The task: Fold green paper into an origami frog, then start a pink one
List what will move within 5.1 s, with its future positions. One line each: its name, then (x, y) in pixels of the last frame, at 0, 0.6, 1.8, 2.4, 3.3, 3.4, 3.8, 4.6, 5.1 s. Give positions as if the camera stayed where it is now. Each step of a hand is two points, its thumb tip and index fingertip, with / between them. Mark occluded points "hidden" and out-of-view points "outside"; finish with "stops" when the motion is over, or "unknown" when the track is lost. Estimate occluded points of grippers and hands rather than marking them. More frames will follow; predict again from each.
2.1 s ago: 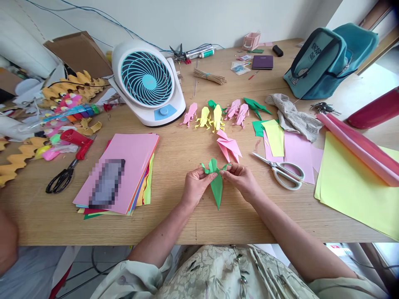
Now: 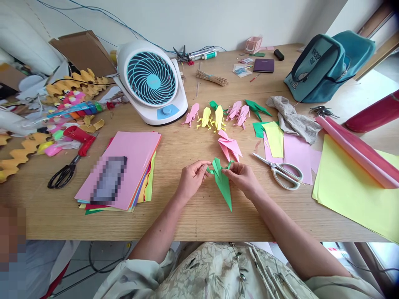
green origami frog in progress: (221, 180) (219, 183) (222, 190) (223, 191) stops
left hand: (208, 165)/(212, 165) (207, 169)/(208, 168) (222, 190)/(220, 174) (221, 191)/(222, 176) (220, 190)/(221, 175) (220, 190)/(221, 176) (220, 190)/(221, 175) (220, 189)/(222, 172) (222, 188)/(223, 171)
right hand: (221, 169)/(230, 175) (218, 173)/(227, 177) (227, 177)/(224, 170) (227, 173)/(222, 172) (224, 171)/(223, 172) (225, 170)/(223, 171) (228, 172)/(224, 173) (229, 172)/(225, 174) (229, 180)/(224, 177)

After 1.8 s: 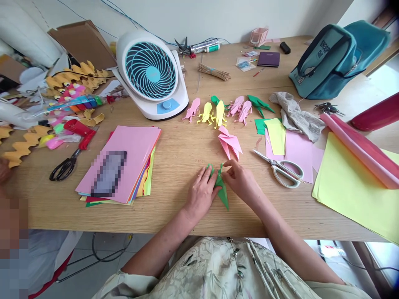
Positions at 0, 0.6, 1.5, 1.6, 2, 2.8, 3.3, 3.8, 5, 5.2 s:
left hand: (221, 186)/(219, 170) (220, 187)/(222, 172) (219, 186)/(220, 171) (219, 186)/(221, 172) (219, 186)/(221, 171) (218, 185)/(221, 168) (221, 185)/(222, 167) (227, 188)/(221, 165) (200, 178)/(201, 170) (200, 176)/(203, 167)
right hand: (226, 173)/(224, 166) (226, 169)/(222, 168) (224, 167)/(223, 168) (225, 166)/(223, 168) (228, 168)/(223, 169) (228, 169)/(224, 170) (228, 177)/(223, 173) (231, 177)/(226, 168) (234, 176)/(229, 172) (234, 175)/(229, 172)

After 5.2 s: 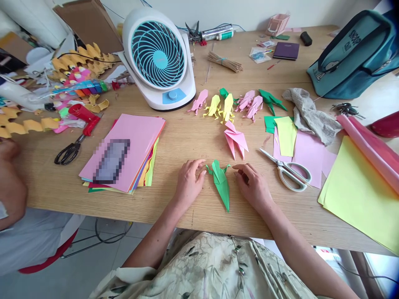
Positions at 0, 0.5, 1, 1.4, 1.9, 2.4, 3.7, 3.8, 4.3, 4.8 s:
green origami frog in progress: (221, 183) (221, 182) (222, 172) (225, 168) (225, 163) (228, 160) (223, 156) (229, 153) (231, 155) (230, 152)
left hand: (202, 172)/(206, 163) (216, 185)/(214, 176) (218, 177)/(209, 170) (224, 176)/(217, 170) (227, 178)/(224, 181) (231, 173)/(229, 179) (228, 168)/(231, 176) (225, 165)/(230, 173) (237, 175)/(230, 176) (240, 167)/(230, 167)
right hand: (237, 173)/(232, 170) (231, 177)/(228, 174) (228, 177)/(231, 173) (226, 177)/(229, 173) (229, 175)/(232, 172) (234, 172)/(234, 176) (228, 181)/(231, 189) (231, 177)/(233, 185) (232, 180)/(235, 186) (232, 176)/(234, 184)

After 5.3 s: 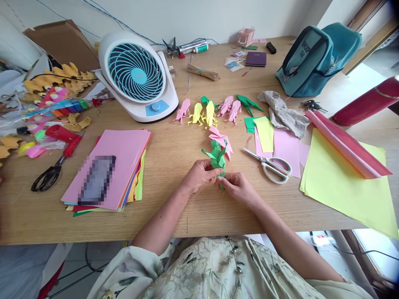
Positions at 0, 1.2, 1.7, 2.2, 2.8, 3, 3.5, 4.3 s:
green origami frog in progress: (218, 158) (195, 150) (200, 149) (202, 154) stops
white-handled scissors: (268, 164) (266, 164) (252, 210) (241, 229) (240, 228) stops
left hand: (226, 170)/(218, 172) (208, 158)/(200, 161) (213, 157)/(205, 161) (218, 164)/(208, 167) stops
right hand: (216, 179)/(217, 189) (272, 170)/(273, 164) (250, 222)/(242, 214) (244, 240)/(235, 240) (240, 237)/(235, 241) (240, 236)/(235, 240) (241, 234)/(235, 239) (239, 230)/(238, 239)

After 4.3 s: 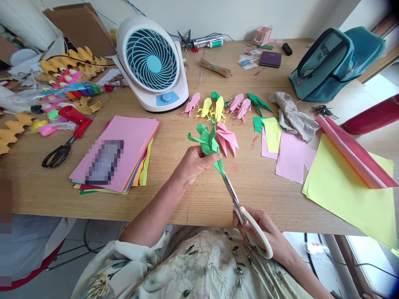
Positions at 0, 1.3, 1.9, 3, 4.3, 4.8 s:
green origami frog in progress: (210, 145) (212, 147) (212, 148) (215, 150) (218, 155) (218, 155)
white-handled scissors: (242, 215) (240, 214) (240, 212) (238, 208) stops
left hand: (225, 156)/(213, 160) (227, 158)/(217, 162) (227, 158)/(216, 161) (230, 159)/(218, 165) (223, 154)/(217, 168) (223, 155)/(216, 169)
right hand: (240, 220)/(237, 231) (235, 219)/(239, 231) (235, 217)/(245, 233) (234, 216)/(241, 230) (233, 212)/(236, 225) (233, 212)/(238, 227)

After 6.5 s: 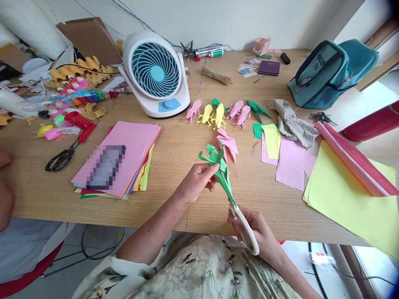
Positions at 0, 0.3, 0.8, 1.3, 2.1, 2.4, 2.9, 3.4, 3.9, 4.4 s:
green origami frog in progress: (219, 164) (219, 164) (220, 164) (219, 163) (214, 158) (218, 158) (226, 167) (221, 166) stops
white-handled scissors: (236, 212) (236, 212) (236, 211) (236, 210) (282, 188) (281, 186) (277, 180) stops
left hand: (224, 165)/(220, 179) (225, 165)/(220, 179) (225, 164)/(219, 177) (224, 164)/(219, 177) (217, 156)/(211, 166) (222, 156)/(215, 166) (228, 162)/(224, 172) (229, 165)/(223, 173) (229, 168)/(221, 177) (228, 167)/(219, 178)
right hand: (230, 216)/(234, 230) (231, 217)/(237, 231) (232, 216)/(235, 230) (231, 216)/(235, 229) (280, 196)/(288, 196) (283, 192)/(286, 186) (235, 178)/(227, 175) stops

